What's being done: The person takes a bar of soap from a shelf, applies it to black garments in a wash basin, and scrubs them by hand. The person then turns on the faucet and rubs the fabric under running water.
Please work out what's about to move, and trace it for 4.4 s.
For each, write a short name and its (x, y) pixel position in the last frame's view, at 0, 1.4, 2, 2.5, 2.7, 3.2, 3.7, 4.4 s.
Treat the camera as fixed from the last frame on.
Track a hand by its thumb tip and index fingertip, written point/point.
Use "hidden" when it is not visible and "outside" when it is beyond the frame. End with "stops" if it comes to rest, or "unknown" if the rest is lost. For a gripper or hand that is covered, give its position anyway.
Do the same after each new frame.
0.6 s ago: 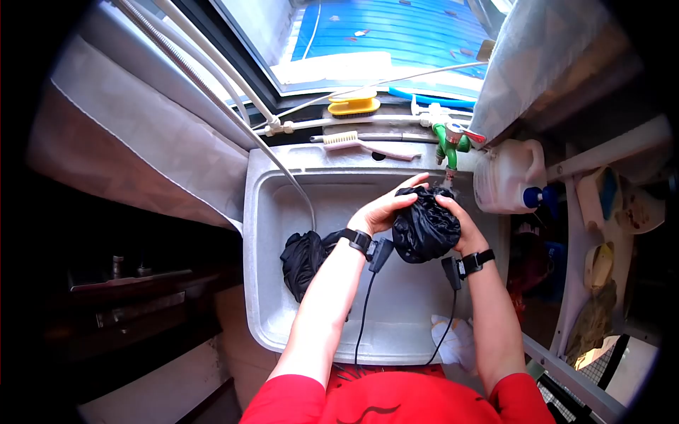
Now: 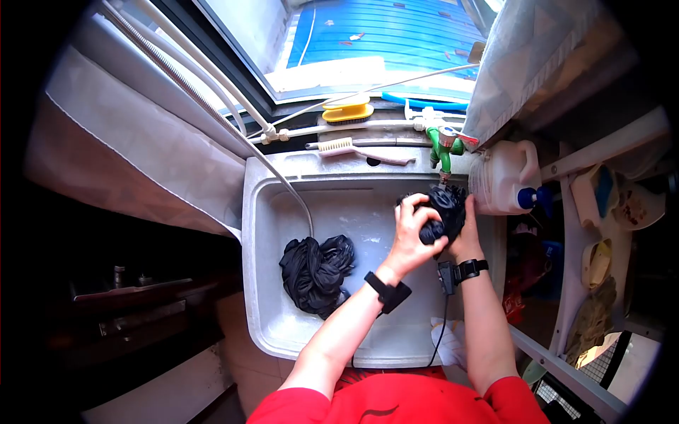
bunched wet black garment: (442, 215) (430, 220) (437, 217) (427, 217) (432, 219) (437, 218) (437, 220) (445, 216)
left hand: (442, 234)/(436, 216) (406, 186)/(426, 192) (429, 194)/(426, 192) (400, 195)/(415, 192) (423, 204)/(413, 194) (413, 198)/(411, 179) (403, 178)/(424, 186) (443, 198)/(432, 188)
right hand: (470, 192)/(436, 191) (449, 206)/(442, 196) (450, 201)/(444, 195) (455, 203)/(451, 190) (467, 195)/(441, 192) (440, 204)/(433, 191) (448, 193)/(431, 192) (453, 188)/(450, 188)

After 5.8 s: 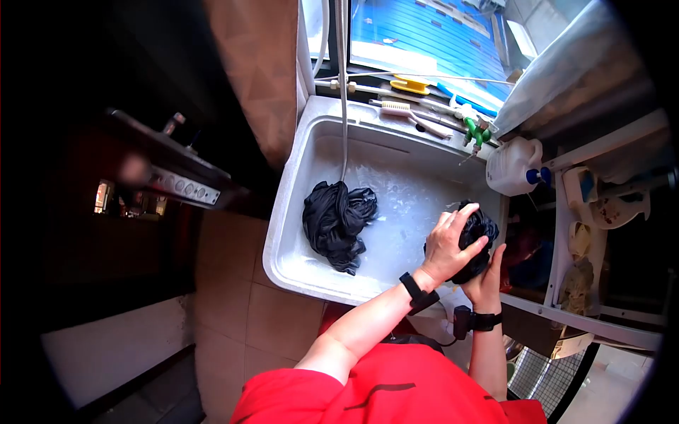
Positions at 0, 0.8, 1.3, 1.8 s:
bunched wet black garment: (473, 240) (461, 277) (434, 270) (452, 310)
left hand: (485, 236)/(475, 210) (466, 253)/(463, 251) (438, 234)/(441, 244) (462, 309)/(462, 296)
right hand: (504, 241)/(475, 228) (477, 253)/(470, 252) (456, 253)/(458, 250) (443, 294)/(440, 277)

